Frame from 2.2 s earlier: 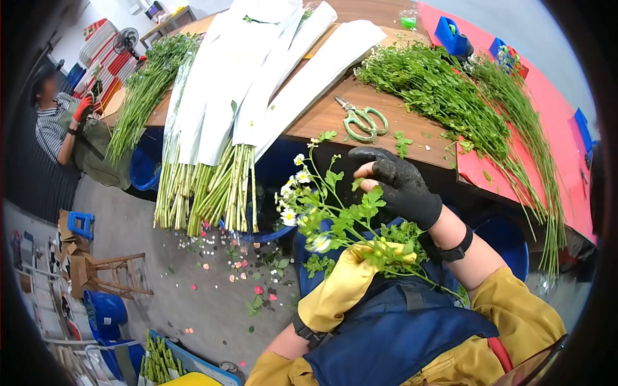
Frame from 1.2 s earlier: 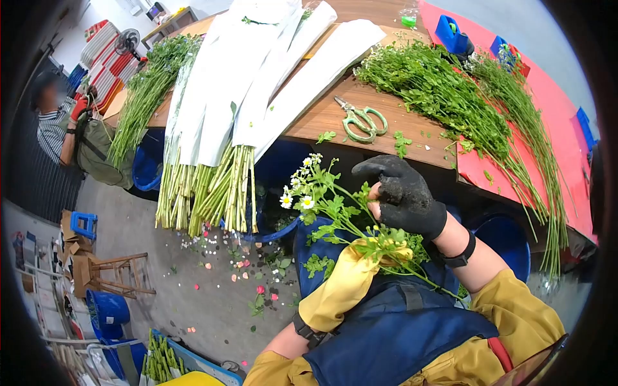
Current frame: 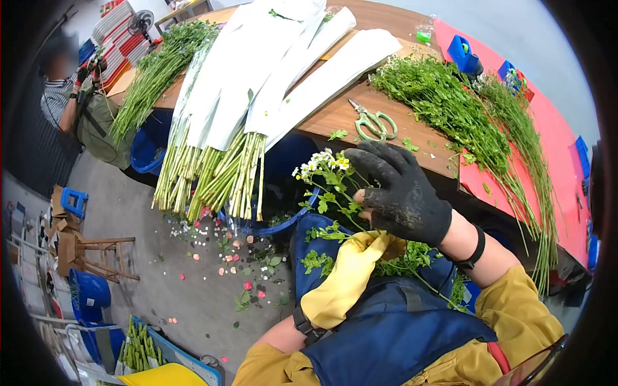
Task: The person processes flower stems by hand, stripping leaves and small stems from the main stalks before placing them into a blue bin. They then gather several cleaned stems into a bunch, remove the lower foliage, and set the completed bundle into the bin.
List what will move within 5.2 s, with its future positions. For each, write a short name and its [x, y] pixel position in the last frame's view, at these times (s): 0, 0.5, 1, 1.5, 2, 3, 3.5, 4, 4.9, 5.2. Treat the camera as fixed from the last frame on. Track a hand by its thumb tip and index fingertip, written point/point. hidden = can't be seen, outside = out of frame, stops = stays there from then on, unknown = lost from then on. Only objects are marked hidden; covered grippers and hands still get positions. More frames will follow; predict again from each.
daisy stem with white flowers: [365, 228] [371, 220] [370, 219] [364, 229] [371, 227] [376, 229] [375, 238] [381, 230] [388, 227] [389, 231]
left hand: [388, 234]/[399, 240] [388, 233]/[398, 235] [385, 232]/[396, 234] [391, 235]/[397, 242] [392, 239]/[400, 244] [395, 244]/[401, 242] [401, 259]/[417, 255] [414, 258]/[423, 254] [418, 255]/[428, 258] [417, 257]/[427, 258]
right hand: [373, 216]/[372, 199] [350, 193]/[352, 175] [356, 178]/[361, 169] [341, 204]/[344, 191] [348, 189]/[352, 171] [365, 169]/[371, 160] [376, 226]/[371, 217] [382, 186]/[382, 178] [382, 194]/[387, 184] [388, 196]/[395, 184]

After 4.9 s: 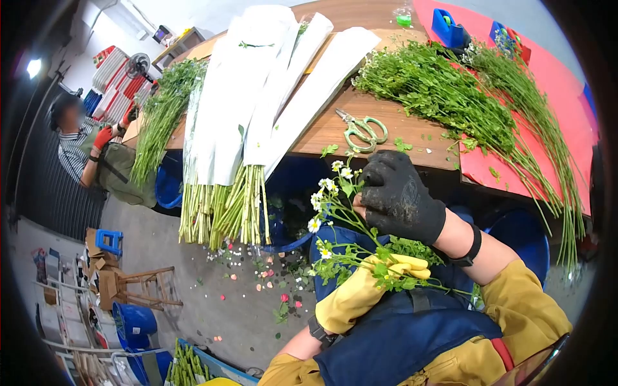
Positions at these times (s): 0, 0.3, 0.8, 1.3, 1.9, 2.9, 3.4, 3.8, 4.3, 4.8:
daisy stem with white flowers: [372, 241] [372, 245] [385, 252] [388, 249] [381, 244] [382, 241] [385, 241] [387, 243] [390, 242] [383, 239]
left hand: [408, 265]/[423, 264] [409, 266]/[423, 264] [406, 269]/[417, 264] [402, 265]/[409, 259] [400, 256]/[402, 248] [401, 255]/[413, 249] [405, 256]/[418, 252] [402, 252]/[415, 249] [399, 252]/[408, 253] [401, 253]/[409, 248]
right hand: [361, 211]/[363, 201] [362, 214]/[365, 203] [352, 205]/[348, 194] [350, 196]/[351, 190] [364, 207]/[368, 199] [379, 154]/[378, 146] [397, 223]/[379, 210] [403, 201]/[396, 191] [409, 249]/[407, 238] [394, 252]/[386, 230]

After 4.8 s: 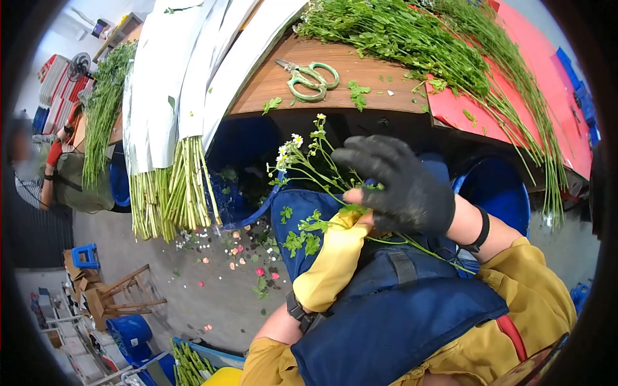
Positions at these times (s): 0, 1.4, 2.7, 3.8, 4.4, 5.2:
daisy stem with white flowers: [350, 201] [349, 218] [355, 203] [436, 156] [524, 30] hidden
left hand: [373, 214]/[382, 206] [363, 221]/[374, 216] [370, 208]/[384, 202] [421, 138]/[417, 110] [368, 180]/[372, 164] [358, 186]/[362, 174]
right hand: [365, 216]/[351, 191] [325, 220]/[322, 212] [417, 222]/[413, 199] [477, 224]/[476, 219] [553, 72]/[555, 69] [520, 85]/[526, 84]

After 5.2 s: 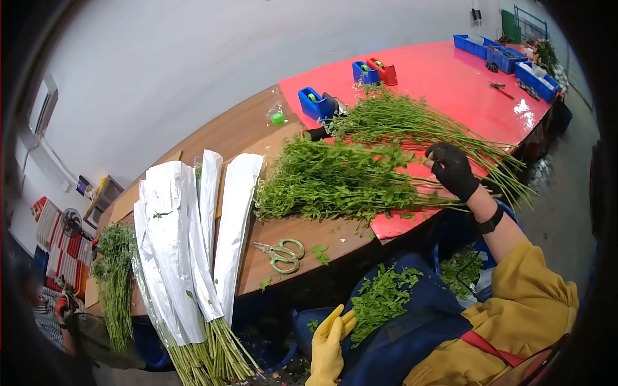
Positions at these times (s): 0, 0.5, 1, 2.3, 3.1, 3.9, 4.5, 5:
leafy daisy stem with white flowers: [372, 159] [352, 216] [365, 230] [333, 310] [336, 322] stops
left hand: [340, 319]/[343, 308] [338, 310]/[340, 294] [364, 294]/[365, 270] unknown
right hand: [428, 165]/[432, 159] [447, 219]/[447, 216] [460, 270]/[460, 263] [384, 310]/[372, 296] [379, 328]/[369, 311] [357, 327]/[353, 319] [358, 330]/[355, 324] [351, 335]/[349, 332]

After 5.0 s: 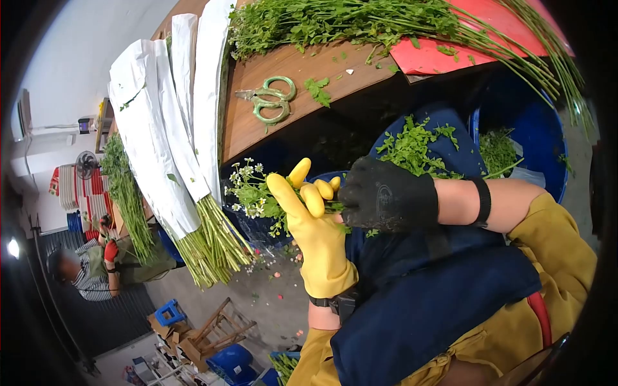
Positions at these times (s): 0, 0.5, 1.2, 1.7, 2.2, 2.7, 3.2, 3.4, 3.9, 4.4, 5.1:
leafy daisy stem with white flowers: [338, 206] [339, 211] [336, 219] [339, 209] [341, 207] [346, 210] [311, 201] [312, 186] [312, 175] [311, 181] [317, 188]
left hand: [317, 184]/[292, 166] [262, 200]/[287, 182] [233, 212]/[250, 203] [244, 192]/[272, 169] [267, 184]/[268, 165] [265, 215]/[233, 200] [243, 216]/[249, 183] [329, 210]/[324, 175] [372, 191]/[381, 173] [376, 195]/[387, 185] [382, 201]/[393, 188]
right hand: [360, 221]/[357, 217] [370, 217]/[363, 210] [400, 215]/[405, 206] [376, 223]/[367, 217] [363, 224]/[364, 197] [496, 169]/[497, 153] [416, 201]/[414, 194] [417, 197]/[417, 203] [336, 174]/[313, 157] [315, 147]/[315, 137] [316, 158]/[316, 143]

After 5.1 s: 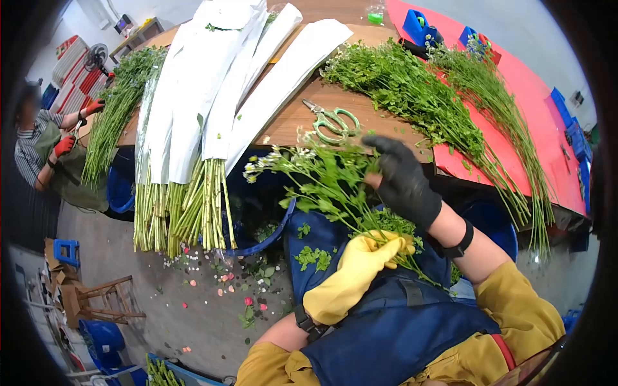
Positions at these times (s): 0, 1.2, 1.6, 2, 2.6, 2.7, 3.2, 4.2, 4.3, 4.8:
leafy daisy stem with white flowers: [351, 207] [335, 208] [333, 211] [333, 211] [334, 209] [335, 209] [341, 215] [341, 216] [342, 217] [350, 214]
left hand: [398, 239]/[404, 235] [392, 234]/[394, 238] [389, 239]/[391, 239] [390, 237]/[392, 240] [389, 236]/[391, 240] [389, 235]/[391, 243] [394, 237]/[395, 245] [393, 243]/[399, 243] [395, 245]/[402, 246] [399, 246]/[406, 248]
right hand: [369, 184]/[378, 174] [343, 209]/[331, 198] [354, 226]/[342, 214] [345, 225]/[344, 213] [344, 212]/[338, 199] [336, 205]/[335, 195] [337, 186]/[339, 180] [361, 200]/[357, 188] [368, 205]/[364, 192] [363, 202]/[361, 189]

